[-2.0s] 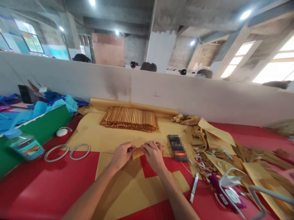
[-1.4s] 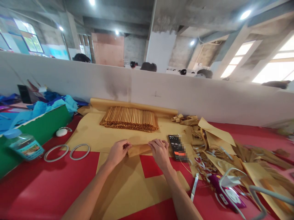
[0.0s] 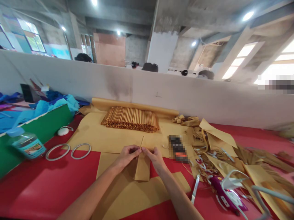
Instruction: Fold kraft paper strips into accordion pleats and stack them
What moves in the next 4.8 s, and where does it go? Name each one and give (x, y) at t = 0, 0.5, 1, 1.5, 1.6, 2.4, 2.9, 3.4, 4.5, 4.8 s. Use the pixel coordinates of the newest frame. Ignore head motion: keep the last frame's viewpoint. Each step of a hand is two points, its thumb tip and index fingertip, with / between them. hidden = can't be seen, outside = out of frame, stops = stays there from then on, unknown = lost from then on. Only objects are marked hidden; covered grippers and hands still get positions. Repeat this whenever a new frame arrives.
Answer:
folded kraft paper strip: (144, 160) (144, 163) (143, 167) (139, 171) (139, 170) (134, 170) (144, 155) (137, 154) stops
left hand: (142, 150)/(142, 152) (142, 151)/(140, 155) (142, 150)/(140, 154) (140, 154)/(140, 156) (140, 153)/(140, 156) (141, 153)/(140, 157) (137, 150)/(135, 154) (131, 149)/(132, 152) (135, 154)/(137, 155) (134, 154)/(137, 155)
right hand: (143, 148)/(140, 147) (143, 149)/(141, 146) (142, 149)/(140, 148) (143, 148)/(144, 147) (144, 148)/(146, 147) (142, 150)/(142, 152) (157, 140)/(155, 143) (147, 149)/(143, 147) (144, 154)/(142, 156) (145, 153)/(143, 155)

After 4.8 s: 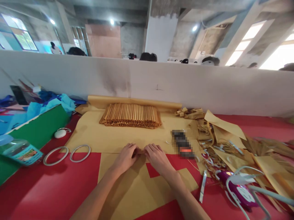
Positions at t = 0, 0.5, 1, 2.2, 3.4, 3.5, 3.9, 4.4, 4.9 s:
folded kraft paper strip: (141, 152) (143, 130) (143, 144) (141, 145) (142, 145) (142, 144) (143, 151) (144, 153) (144, 154)
left hand: (136, 153)/(139, 153) (140, 130)/(141, 133) (142, 134)/(141, 141) (141, 134)/(142, 137) (143, 133)/(145, 133) (144, 133)/(145, 132) (146, 136)/(150, 139) (147, 137)/(151, 141) (148, 138)/(151, 145)
right hand: (147, 151)/(146, 153) (147, 133)/(145, 134) (156, 133)/(155, 133) (171, 137)/(183, 131) (154, 133)/(152, 131) (150, 133)/(148, 133) (148, 135)/(149, 139) (149, 135)/(148, 139) (149, 135)/(149, 136)

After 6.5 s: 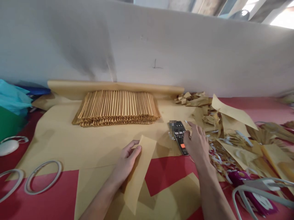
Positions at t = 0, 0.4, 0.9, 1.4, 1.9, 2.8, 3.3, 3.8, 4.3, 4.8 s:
folded kraft paper strip: (139, 172) (139, 173) (139, 173) (140, 174) (140, 174) (139, 173) (140, 176) (139, 180) stops
left hand: (142, 145)/(145, 142) (143, 146)/(145, 144) (143, 146)/(146, 144) (144, 146)/(147, 145) (144, 146)/(147, 145) (143, 146)/(146, 144) (146, 147)/(149, 148) (144, 148)/(148, 152) (145, 147)/(146, 156) (145, 149)/(142, 160)
right hand: (188, 130)/(187, 122) (177, 134)/(184, 130) (175, 136)/(184, 132) (176, 136)/(184, 132) (175, 135)/(184, 132) (175, 132)/(185, 126) (146, 143)/(144, 140) (144, 145)/(144, 150) (146, 143)/(142, 146) (145, 144)/(144, 147)

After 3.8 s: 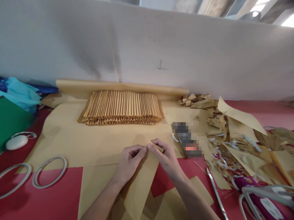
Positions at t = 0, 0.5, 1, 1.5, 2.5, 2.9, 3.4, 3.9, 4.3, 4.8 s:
folded kraft paper strip: (142, 180) (143, 180) (143, 181) (147, 172) (146, 174) (144, 170) (146, 168) (146, 166) stops
left hand: (148, 148)/(152, 152) (149, 147)/(150, 156) (149, 149)/(146, 160) (152, 153)/(154, 161) (149, 153)/(144, 164) (146, 149)/(144, 159) (148, 148)/(147, 157) (150, 148)/(150, 149) (149, 147)/(150, 148) (152, 157)/(154, 150)
right hand: (149, 145)/(148, 150) (150, 143)/(146, 146) (150, 144)/(148, 148) (157, 138)/(156, 140) (154, 140)/(153, 141) (147, 146)/(145, 145) (152, 141)/(150, 141) (155, 137)/(153, 139) stops

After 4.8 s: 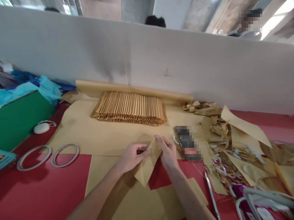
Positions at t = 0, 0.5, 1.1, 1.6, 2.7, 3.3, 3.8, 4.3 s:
folded kraft paper strip: (148, 160) (149, 157) (149, 157) (153, 150) (151, 133) stops
left hand: (153, 152)/(155, 148) (151, 150)/(150, 151) (149, 146)/(150, 148) (149, 146)/(149, 149) (142, 137)/(144, 138) (142, 138)/(144, 142) (142, 137)/(143, 144) (142, 138)/(142, 144)
right hand: (158, 136)/(156, 136) (158, 138)/(155, 136) (149, 144)/(148, 140) (153, 139)/(152, 136) (148, 130)/(145, 132) (149, 129)/(147, 131) (149, 129)/(146, 132) (143, 133)/(141, 135)

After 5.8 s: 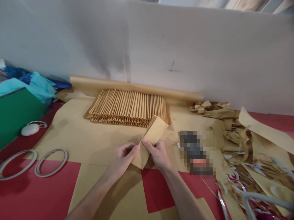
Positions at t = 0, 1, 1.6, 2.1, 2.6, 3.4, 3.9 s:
folded kraft paper strip: (150, 142) (141, 147) (136, 149) (136, 149) (136, 161) (140, 177) (136, 180)
left hand: (140, 146)/(143, 150) (131, 146)/(135, 147) (132, 151)/(138, 152) (133, 149)/(132, 150) (133, 145)/(134, 151) (142, 150)/(145, 153) (142, 149)/(144, 154)
right hand: (143, 140)/(140, 141) (147, 141)/(146, 132) (143, 151)/(140, 151) (143, 148)/(142, 151) (138, 149)/(136, 146) (143, 145)/(144, 148) (142, 145)/(142, 148)

